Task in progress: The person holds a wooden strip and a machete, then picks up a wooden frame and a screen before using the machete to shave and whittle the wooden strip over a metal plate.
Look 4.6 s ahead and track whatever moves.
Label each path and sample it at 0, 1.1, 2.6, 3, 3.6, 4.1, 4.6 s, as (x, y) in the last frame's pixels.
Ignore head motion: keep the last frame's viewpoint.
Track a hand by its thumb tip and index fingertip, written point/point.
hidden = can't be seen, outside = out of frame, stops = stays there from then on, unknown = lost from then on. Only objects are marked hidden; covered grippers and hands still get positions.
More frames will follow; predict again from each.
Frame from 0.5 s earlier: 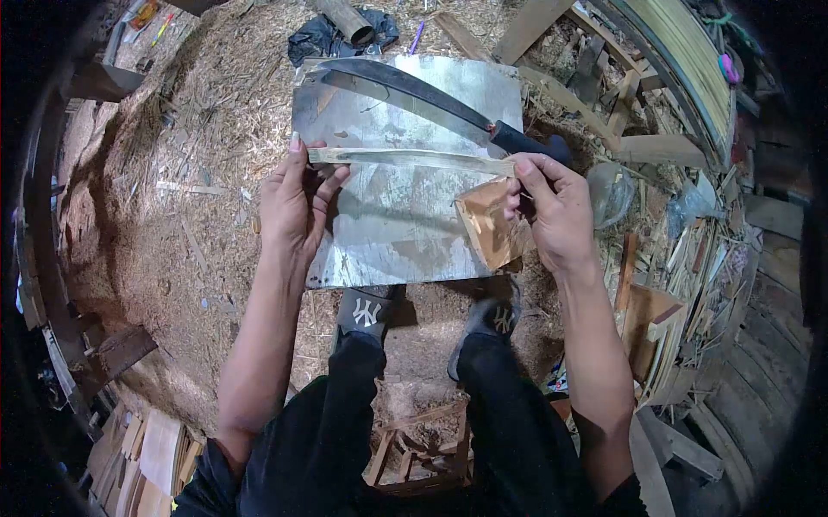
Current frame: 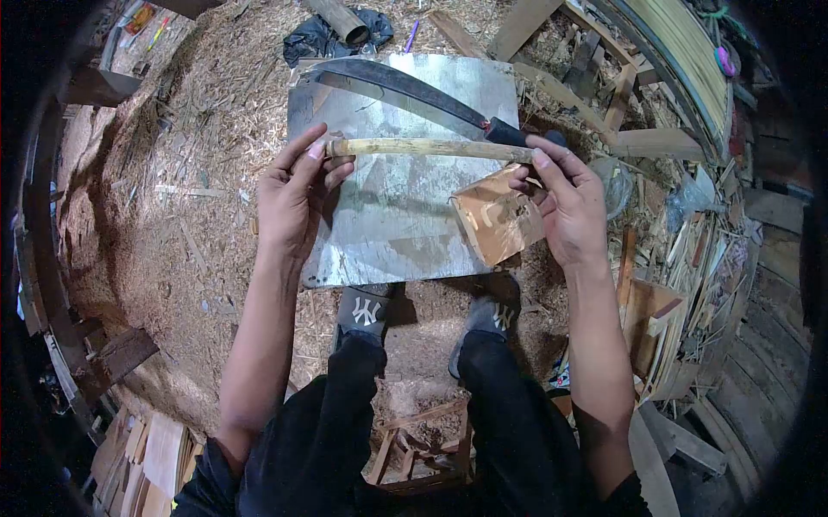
thin wooden strip: (430, 147) (433, 191) (509, 252) (487, 250) (489, 257) stops
machete with black handle: (442, 101) (446, 99) (486, 204) (475, 202) (466, 206) (475, 208) (494, 199)
left hand: (314, 142)/(324, 126) (320, 231)/(334, 184) (485, 358)/(451, 332) (458, 335)/(408, 316) (483, 344)/(410, 316) (480, 342)/(417, 321) (469, 336)/(414, 321)
right hand: (543, 152)/(531, 137) (502, 138)/(517, 120) (519, 282)/(516, 294) (518, 278)/(517, 292) (513, 282)/(517, 293) (516, 282)/(518, 293) (530, 273)/(530, 293)

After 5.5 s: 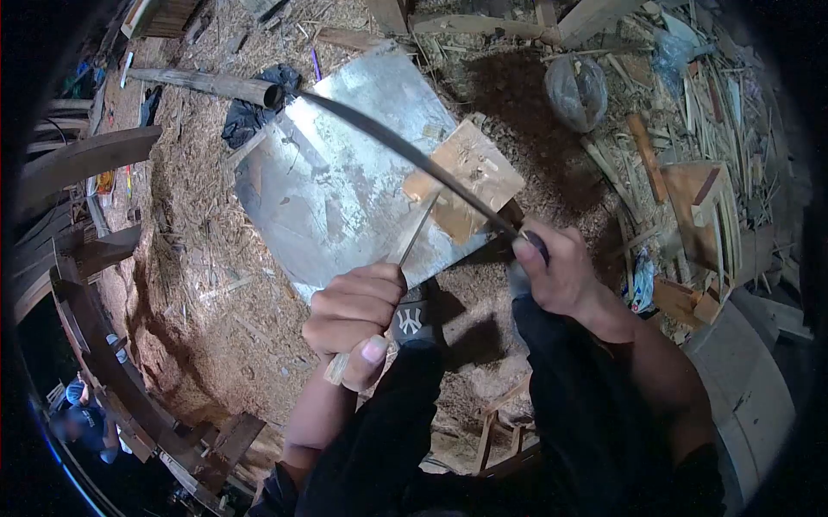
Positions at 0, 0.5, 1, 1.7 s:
machete with black handle: (430, 167) (433, 170) (433, 181) (438, 197)

